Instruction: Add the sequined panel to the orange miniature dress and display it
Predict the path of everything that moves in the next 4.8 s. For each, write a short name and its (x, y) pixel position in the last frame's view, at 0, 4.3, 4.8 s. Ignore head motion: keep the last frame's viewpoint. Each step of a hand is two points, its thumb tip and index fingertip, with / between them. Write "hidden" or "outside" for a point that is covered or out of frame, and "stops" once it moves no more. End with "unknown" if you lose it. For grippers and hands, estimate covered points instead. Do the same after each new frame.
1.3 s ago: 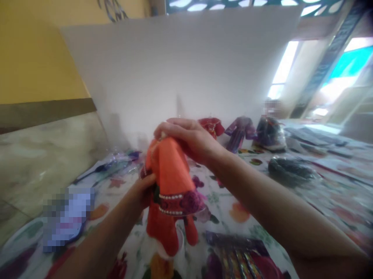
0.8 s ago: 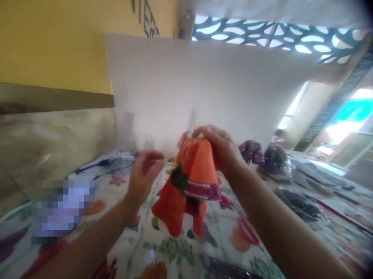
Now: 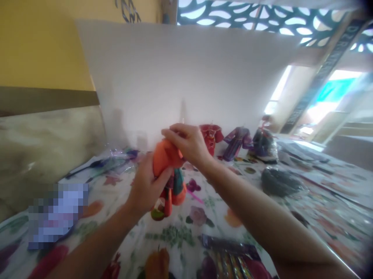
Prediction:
orange miniature dress on a white mannequin stand: (169, 175) (123, 136) (128, 147)
left hand: (169, 165)/(164, 161) (131, 140)/(114, 132) (130, 140)/(118, 132)

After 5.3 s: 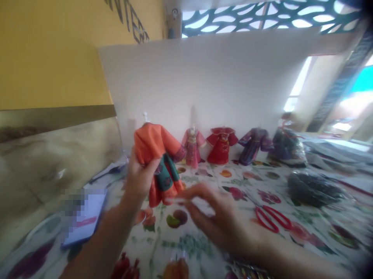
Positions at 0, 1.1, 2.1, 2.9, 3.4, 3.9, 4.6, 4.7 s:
orange miniature dress on a white mannequin stand: (156, 161) (195, 189) (196, 190) (196, 189) (197, 191) (192, 190) stops
thin wooden toothpick: hidden (205, 185) (209, 183) (209, 185) (208, 187) (214, 183) (217, 186) (216, 186)
left hand: (160, 156)/(150, 150) (196, 186)/(186, 177) (198, 190)/(187, 174) (199, 188)/(186, 174) (201, 190)/(188, 171) (197, 190)/(185, 176) (198, 189)/(187, 176) (200, 191)/(189, 177)

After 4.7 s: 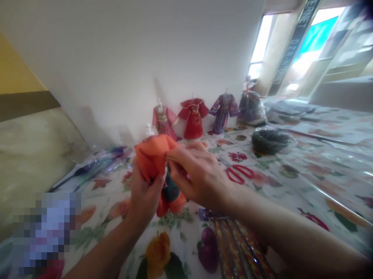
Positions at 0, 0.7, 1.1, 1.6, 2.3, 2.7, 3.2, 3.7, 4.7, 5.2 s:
thin wooden toothpick: (173, 159) (168, 160) (170, 155) (168, 158) (161, 158) (166, 167) (165, 159) (167, 160) (164, 165) (177, 151)
left hand: (166, 168)/(153, 158) (165, 169)/(152, 154) (163, 170)/(155, 159) (168, 170)/(156, 161) (166, 168)/(154, 158) (163, 170)/(153, 160) (162, 169)/(153, 165) (163, 167)/(153, 161) (164, 167)/(154, 158) (166, 167)/(153, 155)
right hand: (174, 162)/(170, 168) (176, 164)/(170, 165) (175, 161)/(170, 162) (174, 164)/(167, 164) (170, 166)/(163, 167) (167, 169)/(161, 173) (169, 162)/(163, 162) (170, 163)/(165, 163) (168, 170)/(160, 169) (178, 152)/(175, 152)

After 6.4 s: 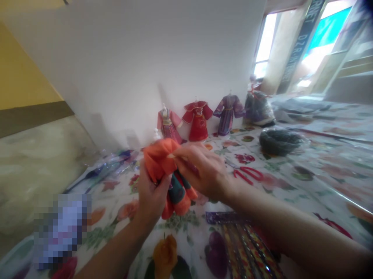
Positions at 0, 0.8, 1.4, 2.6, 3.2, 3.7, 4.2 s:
orange miniature dress on a white mannequin stand: (168, 174) (168, 173) (168, 174) (165, 173) (165, 173) (163, 157) (162, 164)
left hand: (171, 171)/(158, 156) (171, 170)/(157, 156) (172, 171)/(158, 157) (173, 170)/(163, 160) (173, 173)/(162, 166) unknown
right hand: (178, 161)/(173, 160) (179, 157)/(176, 157) (178, 159)/(175, 159) (171, 178)/(165, 177) (170, 173)/(170, 179) (164, 179)/(163, 185) (168, 179)/(165, 185)

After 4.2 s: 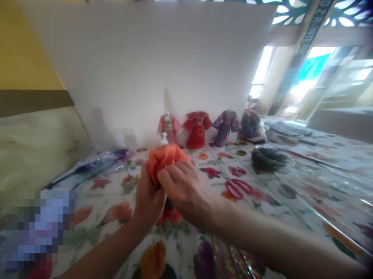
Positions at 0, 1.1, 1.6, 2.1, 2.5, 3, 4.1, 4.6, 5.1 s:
orange miniature dress on a white mannequin stand: (164, 167) (168, 179) (169, 178) (170, 179) (166, 176) (168, 181) (172, 189) (164, 178) (164, 177)
left hand: (170, 180)/(160, 170) (169, 176)/(161, 169) (172, 175)/(163, 167) (172, 175)/(164, 170) (169, 170)/(159, 161) (171, 171)/(162, 162) (174, 172)/(166, 164) (170, 170)/(160, 158) (170, 171)/(159, 158)
right hand: (169, 182)/(165, 188) (180, 169)/(174, 174) (187, 168)/(176, 167) (180, 170)/(172, 172) (177, 172)/(170, 166) (174, 154)/(174, 160) (161, 144)/(170, 151) (178, 151)/(170, 159) (179, 159)/(168, 160)

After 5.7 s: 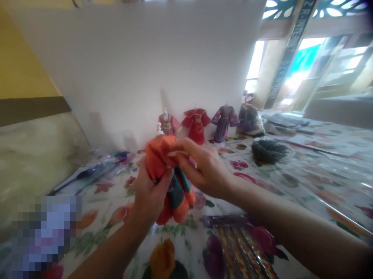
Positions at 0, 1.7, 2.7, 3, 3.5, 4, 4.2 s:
left hand: (172, 167)/(161, 156) (172, 168)/(159, 157) (172, 170)/(161, 160) (170, 172)/(162, 165) (170, 174)/(161, 168) (171, 169)/(160, 160) (170, 169)/(161, 162)
right hand: (181, 157)/(170, 153) (184, 157)/(182, 157) (179, 163)/(177, 162) (177, 167)/(177, 170) (173, 171)/(170, 172) (175, 161)/(174, 162) (174, 161)/(172, 162)

